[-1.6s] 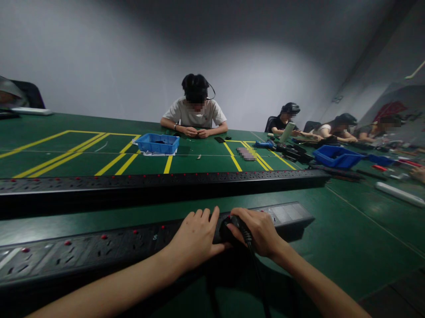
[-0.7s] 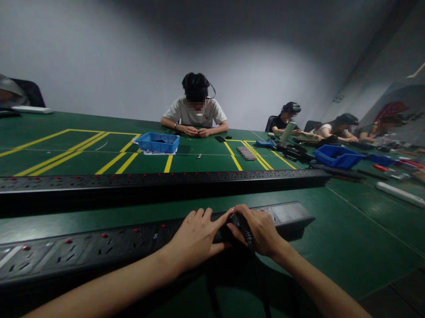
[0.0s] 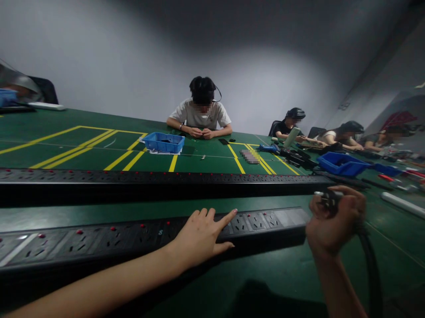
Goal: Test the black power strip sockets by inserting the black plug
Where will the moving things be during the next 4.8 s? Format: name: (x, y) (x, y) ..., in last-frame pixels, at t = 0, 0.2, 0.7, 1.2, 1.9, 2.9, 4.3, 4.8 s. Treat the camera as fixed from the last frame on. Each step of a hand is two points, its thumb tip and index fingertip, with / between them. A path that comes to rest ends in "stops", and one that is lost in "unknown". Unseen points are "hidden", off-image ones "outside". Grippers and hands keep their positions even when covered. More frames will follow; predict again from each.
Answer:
black plug with cord: (329, 201) (296, 192) (219, 217) (212, 221) (218, 227) stops
long black power strip: (170, 235) (171, 234) (146, 237) (145, 235) (145, 236) (166, 235) stops
left hand: (233, 242)/(236, 209) (232, 244)/(232, 204) (211, 246)/(208, 214) (211, 245)/(208, 209) (210, 244)/(216, 210) (208, 242)/(217, 214) stops
right hand: (335, 194)/(325, 191) (306, 182)/(298, 182) (213, 215)/(216, 214) (214, 217)/(215, 214) (213, 229)/(216, 221) (214, 229)/(215, 215) stops

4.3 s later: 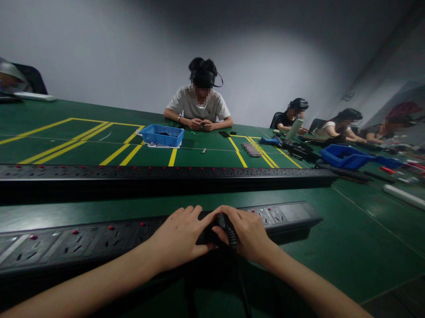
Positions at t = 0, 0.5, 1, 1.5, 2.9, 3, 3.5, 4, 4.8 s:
black plug with cord: (224, 223) (224, 223) (223, 223) (223, 223) (223, 223) (223, 223) (224, 224) (251, 221) (291, 189)
long black power strip: (169, 233) (168, 233) (168, 233) (168, 233) (168, 233) (168, 233) (170, 232) (200, 229) (180, 233)
left hand: (211, 241)/(219, 211) (212, 241)/(219, 211) (210, 242)/(219, 211) (212, 241)/(219, 211) (212, 242)/(220, 210) (213, 242)/(220, 210) (211, 242)/(219, 211) (246, 242)/(243, 208) (228, 244)/(231, 206)
right hand: (218, 227)/(219, 212) (218, 227)/(218, 213) (218, 227)/(219, 211) (219, 226)/(218, 212) (219, 226)/(218, 213) (219, 226)/(218, 214) (219, 224)/(219, 214) (245, 221)/(243, 214) (287, 184)/(281, 183)

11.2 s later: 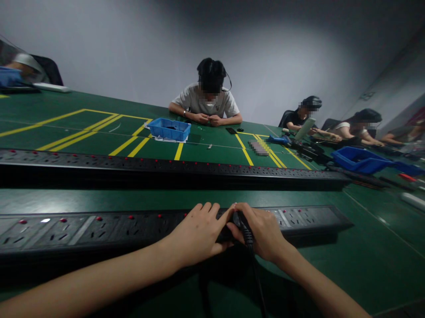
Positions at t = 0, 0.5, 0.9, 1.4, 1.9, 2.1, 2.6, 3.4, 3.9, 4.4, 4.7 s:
black plug with cord: (239, 221) (311, 207) (270, 202) (216, 216) (215, 220) (219, 227) (216, 224) (251, 226) stops
long black power strip: (209, 226) (210, 226) (206, 227) (182, 226) (184, 226) (184, 226) (195, 226) (224, 229) stops
left hand: (230, 239)/(233, 208) (231, 240)/(237, 205) (224, 242)/(233, 205) (213, 245)/(211, 204) (213, 244)/(211, 203) (212, 243)/(213, 203) (211, 241)/(212, 206) (252, 243)/(243, 206) (249, 244)/(244, 206) (246, 240)/(243, 205) (246, 240)/(244, 205)
right hand: (233, 224)/(234, 211) (309, 196)/(299, 194) (267, 190)/(262, 194) (209, 213)/(215, 211) (210, 216)/(215, 211) (213, 222)/(219, 222) (209, 228)/(210, 218) (249, 227)/(248, 225) (247, 226)/(243, 218) stops

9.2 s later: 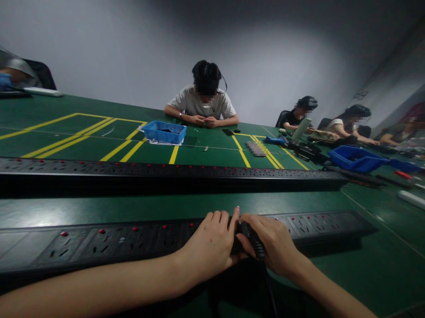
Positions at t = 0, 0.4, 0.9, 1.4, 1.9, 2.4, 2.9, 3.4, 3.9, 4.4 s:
black plug with cord: (246, 231) (247, 231) (246, 231) (246, 231) (246, 230) (248, 231) (324, 197) (231, 227) (223, 221) (219, 237)
long black power strip: (218, 237) (218, 237) (218, 237) (218, 237) (217, 237) (217, 236) (217, 237) (209, 236) stops
left hand: (246, 250)/(240, 208) (246, 251)/(240, 208) (245, 250)/(240, 208) (245, 249)/(240, 208) (245, 250)/(240, 208) (246, 251)/(240, 209) (243, 254)/(239, 208) (221, 256)/(218, 212) stops
right hand: (243, 234)/(239, 222) (244, 234)/(240, 223) (243, 234)/(240, 223) (244, 234)/(240, 223) (243, 234)/(239, 222) (251, 231)/(247, 221) (336, 189)/(324, 185) (226, 225)/(231, 220) (217, 225)/(223, 217) (217, 234)/(222, 227)

